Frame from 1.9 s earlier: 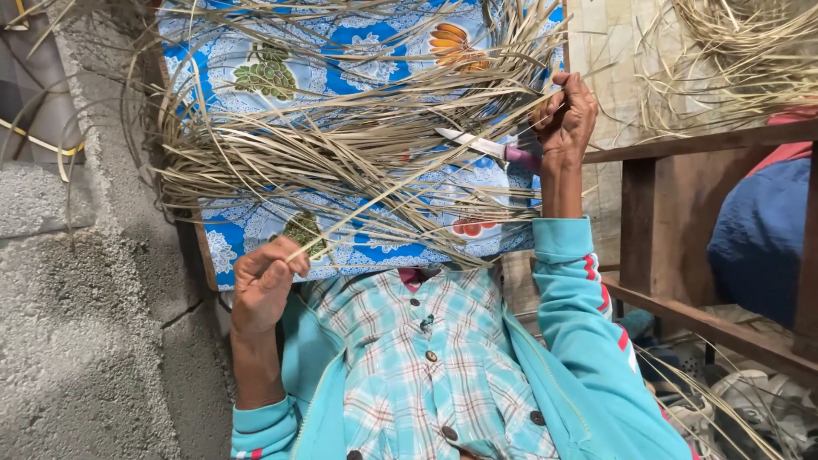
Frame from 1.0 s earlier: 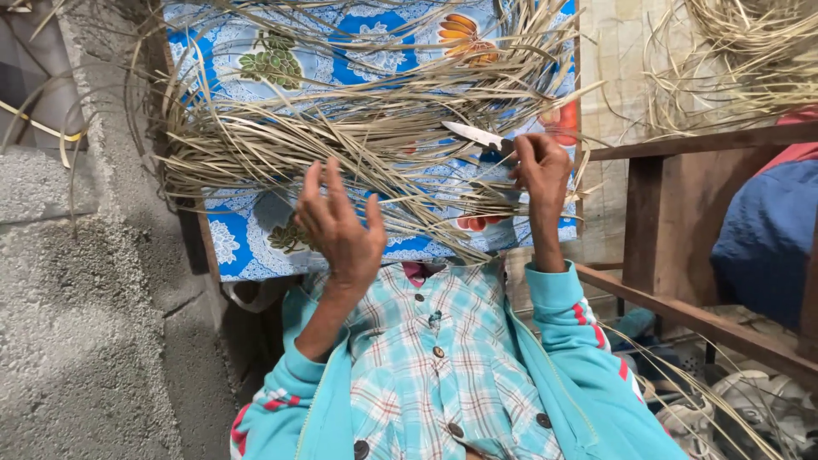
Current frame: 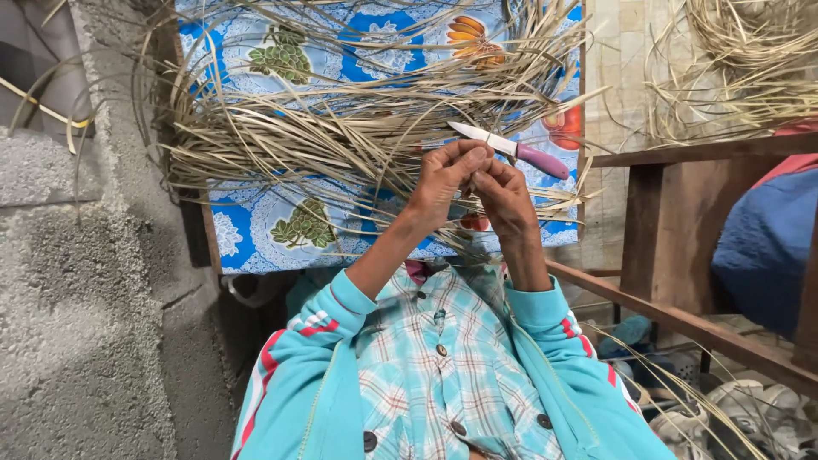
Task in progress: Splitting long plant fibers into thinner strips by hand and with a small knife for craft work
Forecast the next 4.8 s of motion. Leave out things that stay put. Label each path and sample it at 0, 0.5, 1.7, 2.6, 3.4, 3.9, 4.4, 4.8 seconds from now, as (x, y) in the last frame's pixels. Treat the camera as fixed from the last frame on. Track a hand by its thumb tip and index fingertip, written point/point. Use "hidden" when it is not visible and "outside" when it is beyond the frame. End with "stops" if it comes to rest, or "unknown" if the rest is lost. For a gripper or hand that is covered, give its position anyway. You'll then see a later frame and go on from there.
long thin fiber strip: (487, 143) (441, 157) (420, 167) (429, 169) (391, 152) (465, 190) (435, 164) (416, 137)
left hand: (482, 148)/(487, 146) (416, 121)/(421, 119) (405, 152)/(404, 140) (425, 156)/(426, 154) (312, 78)/(310, 76) (461, 181)/(468, 179) (400, 133)/(411, 136) (371, 107)/(381, 113)
right hand: (474, 175)/(470, 177) (458, 182)/(451, 184) (429, 172)/(422, 178) (433, 173)/(426, 179) (471, 212)/(464, 218) (469, 192)/(472, 208) (463, 199)/(455, 204) (509, 167)/(454, 171)

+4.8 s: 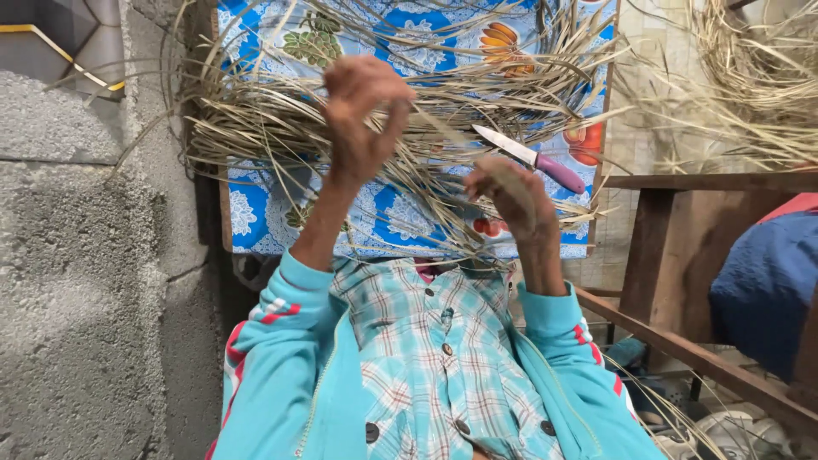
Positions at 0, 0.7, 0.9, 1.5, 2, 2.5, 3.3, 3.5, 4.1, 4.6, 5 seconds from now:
long thin fiber strip: (445, 130) (473, 172) (474, 168) (449, 138) (568, 223) (502, 171) (463, 135) (464, 128) (545, 203) (534, 175) (508, 128)
left hand: (407, 95)/(416, 102) (470, 159)/(475, 163) (458, 143)/(467, 148) (393, 67)/(398, 68) (302, 29)/(307, 20) (500, 147)/(506, 151) (364, 33)/(365, 32) (335, 18)/(336, 16) (540, 169)/(550, 177) (512, 140)/(524, 145) (404, 54)/(407, 53)
right hand: (532, 170)/(477, 170) (474, 181)/(465, 184) (478, 187)/(468, 191) (497, 218)/(488, 226) (562, 227)/(553, 234) (498, 181)/(490, 189) (551, 229)/(540, 238) (566, 243)/(576, 256) (541, 178)/(531, 193) (538, 184)/(527, 194) (614, 216)/(607, 219)

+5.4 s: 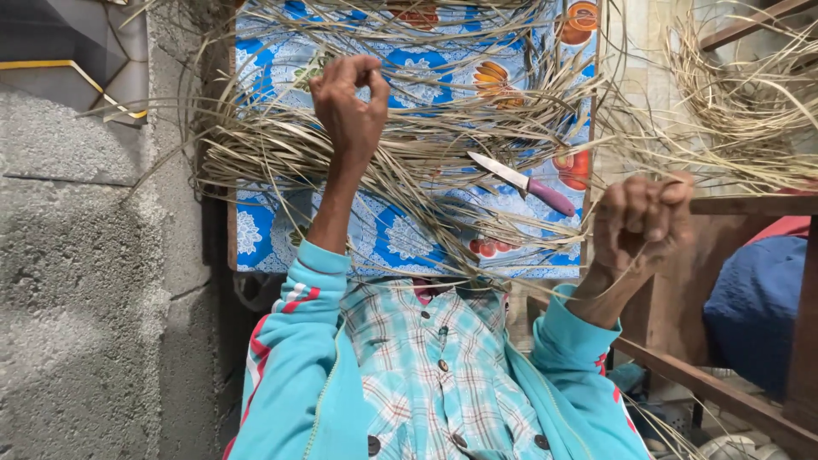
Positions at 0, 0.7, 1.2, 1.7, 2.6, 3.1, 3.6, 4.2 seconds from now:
long thin fiber strip: (524, 128) (584, 205) (511, 211) (485, 190) (462, 195) (445, 171) (477, 232) (491, 250)
left hand: (371, 73)/(375, 67) (510, 253)/(512, 231) (478, 223)/(486, 229) (454, 288)/(458, 291) (359, 261)/(356, 267) (322, 220)/(327, 220) (476, 244)/(471, 246) (486, 254)/(483, 256)
right hand: (679, 188)/(674, 204) (693, 110)/(682, 101) (591, 170)/(577, 171) (536, 120)/(528, 126) (614, 99)/(603, 109) (623, 96)/(617, 100) (479, 239)/(474, 237) (494, 257)/(494, 266)

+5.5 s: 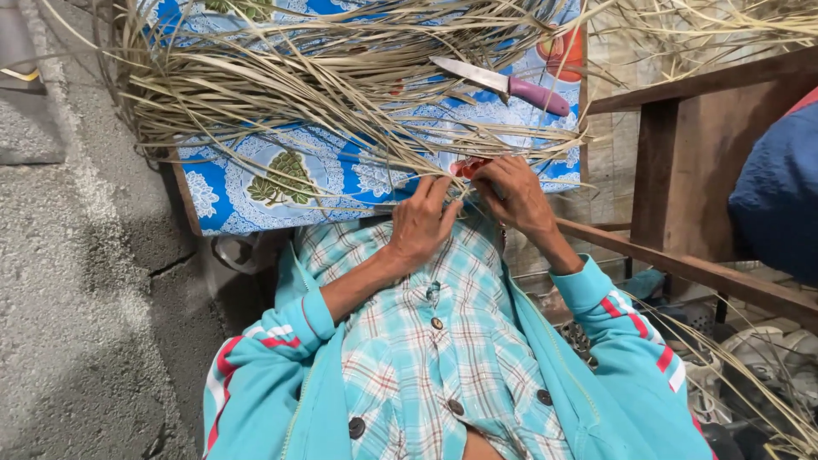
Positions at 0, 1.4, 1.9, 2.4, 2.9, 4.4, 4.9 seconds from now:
long thin fiber strip: (465, 187) (453, 171) (452, 165) (458, 185) (456, 195) (466, 179) (469, 168)
left hand: (459, 203)/(452, 184) (451, 192)/(448, 190) stops
right hand: (476, 186)/(474, 179) (453, 178)/(455, 175) (455, 164)/(461, 165) (463, 202)/(465, 199) (465, 218)/(469, 215) (464, 192)/(473, 194) (459, 184)/(465, 188)

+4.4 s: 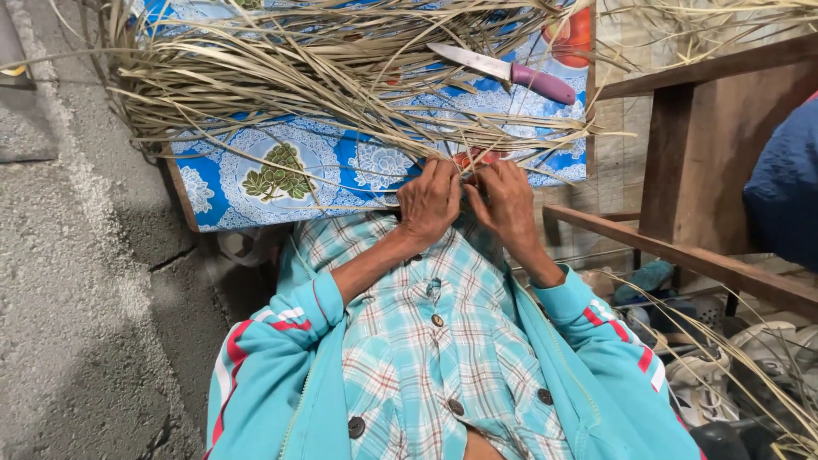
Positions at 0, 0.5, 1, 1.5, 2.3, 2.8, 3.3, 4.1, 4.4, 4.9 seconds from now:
long thin fiber strip: (468, 171) (471, 160) (475, 167) (483, 188) (481, 181) (503, 187) hidden hidden hidden hidden
bundle of fiber strips: (390, 128) (391, 128) (389, 129) (389, 130) (387, 125) (384, 126) (383, 125) (381, 124) (380, 124) (384, 112)
left hand: (458, 177)/(453, 179) (457, 181)/(457, 177) (460, 180)/(457, 178) (456, 181)/(453, 180) (460, 180)/(457, 174) (453, 174)/(453, 176) (451, 168)/(455, 165) (477, 191)/(462, 184) (472, 149)/(476, 169) (437, 92)/(448, 141)
right hand: (466, 185)/(476, 187) (461, 177)/(467, 181) (464, 182)/(468, 170) (460, 185)/(464, 183) (503, 186)/(506, 188) (552, 160)/(559, 144) (459, 208)/(455, 189) (468, 162)/(460, 167) (463, 173)/(452, 180) (460, 174)/(456, 196)

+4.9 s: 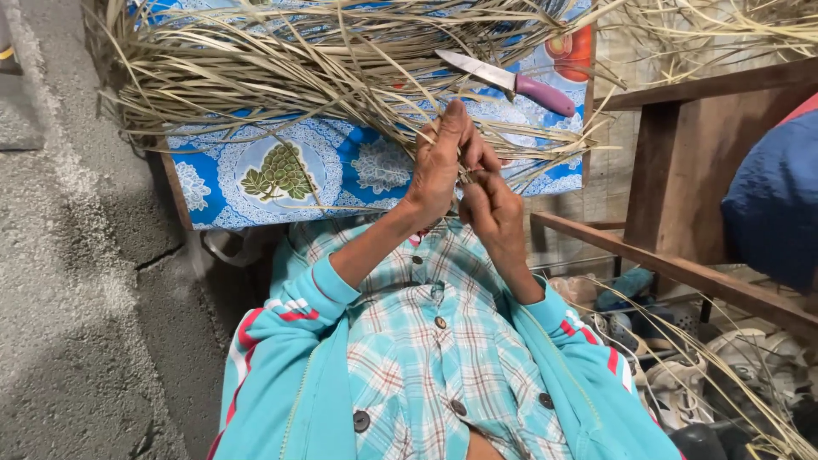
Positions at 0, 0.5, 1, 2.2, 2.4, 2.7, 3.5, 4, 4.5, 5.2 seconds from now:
bundle of fiber strips: (396, 118) (393, 118) (390, 116) (358, 123) (354, 113) (357, 105) (364, 105) (364, 110) (349, 117) (349, 116)
right hand: (468, 183)/(462, 203) (467, 174)/(465, 178) (467, 181)/(465, 186) (467, 201)/(468, 225) (444, 181)/(444, 200) (432, 170)/(434, 188) (438, 138)/(447, 139) (445, 149)/(447, 156) (627, 110)/(628, 124) (694, 79)/(675, 77)

